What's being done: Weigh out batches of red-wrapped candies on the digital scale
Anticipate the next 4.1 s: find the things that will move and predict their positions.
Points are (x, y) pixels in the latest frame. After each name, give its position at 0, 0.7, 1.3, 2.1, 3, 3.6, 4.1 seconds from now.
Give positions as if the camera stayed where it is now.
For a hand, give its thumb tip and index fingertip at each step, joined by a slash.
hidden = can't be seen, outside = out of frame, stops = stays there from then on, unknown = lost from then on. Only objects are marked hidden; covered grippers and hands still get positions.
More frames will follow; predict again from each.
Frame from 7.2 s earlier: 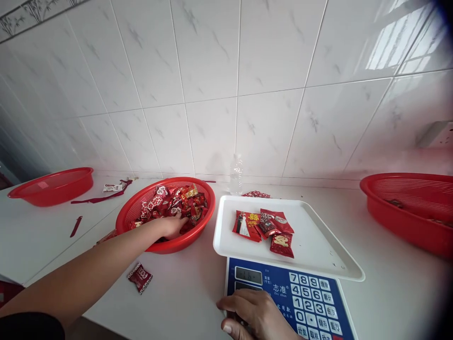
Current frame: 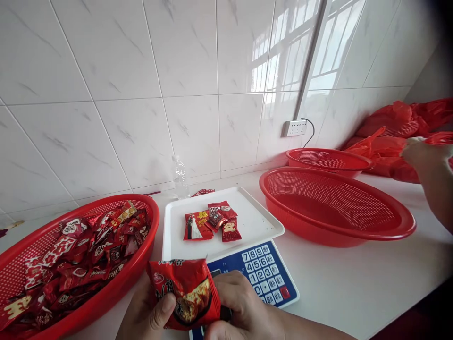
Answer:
large red snack packet with food picture: (184, 293) (169, 271) (165, 271) (166, 271) (163, 270) (163, 269) (170, 275)
red candy packet with bride and groom picture: (198, 225) (198, 225) (198, 225) (198, 225) (186, 227) (221, 202) (300, 212)
square red candy packet with cream lettering: (230, 230) (230, 230) (241, 208) (257, 180) (314, 211) (314, 211) hidden
small dark red and black candy: (215, 220) (215, 220) (211, 217) (254, 177) hidden hidden hidden
left hand: (175, 282)/(180, 260) (162, 270)/(165, 247) (162, 269)/(161, 247) (163, 270)/(164, 245) (159, 268)/(156, 238) (161, 267)/(159, 240) (163, 276)/(172, 250)
right hand: outside/(216, 328) (225, 233)/(217, 216) (206, 227)/(205, 212) (249, 182)/(249, 172) (174, 240)/(183, 213) (214, 204)/(214, 195) (274, 188)/(278, 180)

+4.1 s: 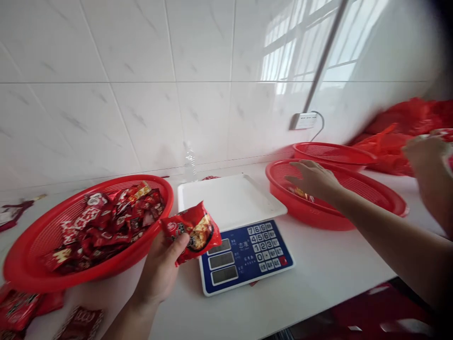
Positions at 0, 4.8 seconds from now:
large red snack packet with food picture: (193, 232) (227, 198)
left hand: (189, 230)/(192, 216) (132, 235)/(141, 222)

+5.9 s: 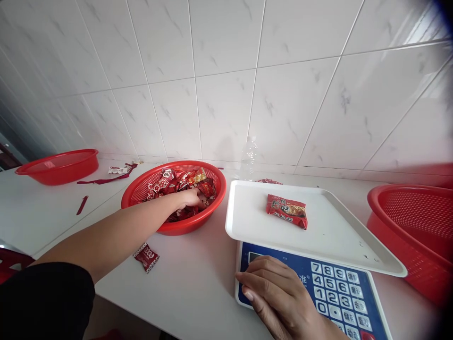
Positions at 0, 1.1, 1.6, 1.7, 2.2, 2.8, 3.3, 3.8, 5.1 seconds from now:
maroon candy packet with white lettering: hidden (181, 181) (266, 200) (281, 215) (288, 219) (297, 224) stops
small red candy with white end: hidden hidden (239, 207) (249, 221) (257, 222) (268, 223) stops
left hand: (207, 208)/(204, 197) (186, 190)/(186, 182) (263, 195)/(255, 188) (271, 201)/(263, 188) (324, 239)/(308, 204) (205, 195)/(203, 193) (209, 203)/(205, 196) (198, 198)/(200, 198) (239, 173)/(239, 167)
right hand: (251, 289)/(236, 281) (250, 292)/(237, 285) (253, 295)/(239, 282) (253, 295)/(239, 283) (254, 298)/(238, 282) (248, 296)/(235, 288) (249, 292)/(235, 284) (247, 289)/(235, 282) (250, 296)/(237, 285)

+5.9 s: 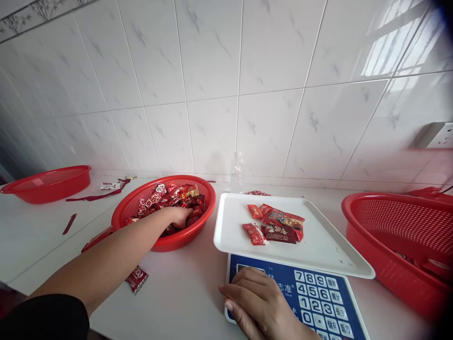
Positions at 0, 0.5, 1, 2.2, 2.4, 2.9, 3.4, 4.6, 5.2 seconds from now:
large red snack packet with food picture: (285, 220) (285, 220) (285, 220) (285, 220) (285, 220) (285, 220) (285, 220) (285, 220) (297, 224)
small orange-red candy: (255, 212) (255, 212) (255, 212) (255, 212) (255, 212) (255, 212) (255, 212) (255, 212) (265, 202)
left hand: (185, 231)/(194, 216) (192, 229)/(196, 222) (186, 234)/(188, 232) (191, 223)/(193, 214) (193, 225)/(196, 214) (191, 229)/(196, 223) (188, 230)/(195, 225) (254, 215)/(250, 197) (307, 238)/(291, 215)

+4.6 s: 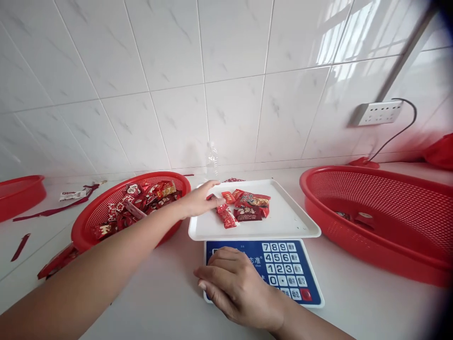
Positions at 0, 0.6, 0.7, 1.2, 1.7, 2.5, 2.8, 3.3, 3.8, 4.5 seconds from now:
large red snack packet with food picture: (253, 201) (263, 204) (262, 205) (258, 203) stops
small orange-red candy: (228, 196) (237, 188) (238, 188) (237, 191) stops
small dark-wrapped candy: (212, 198) hidden hidden hidden hidden (223, 198) stops
left hand: (224, 202)/(221, 186) (270, 214)/(259, 196) (267, 216)/(258, 199) (261, 207)/(251, 193) (237, 177)/(237, 182) (179, 205)/(178, 204) (169, 226)/(173, 224) (168, 223)/(169, 222) (153, 226)/(158, 222) (149, 201)/(149, 201)

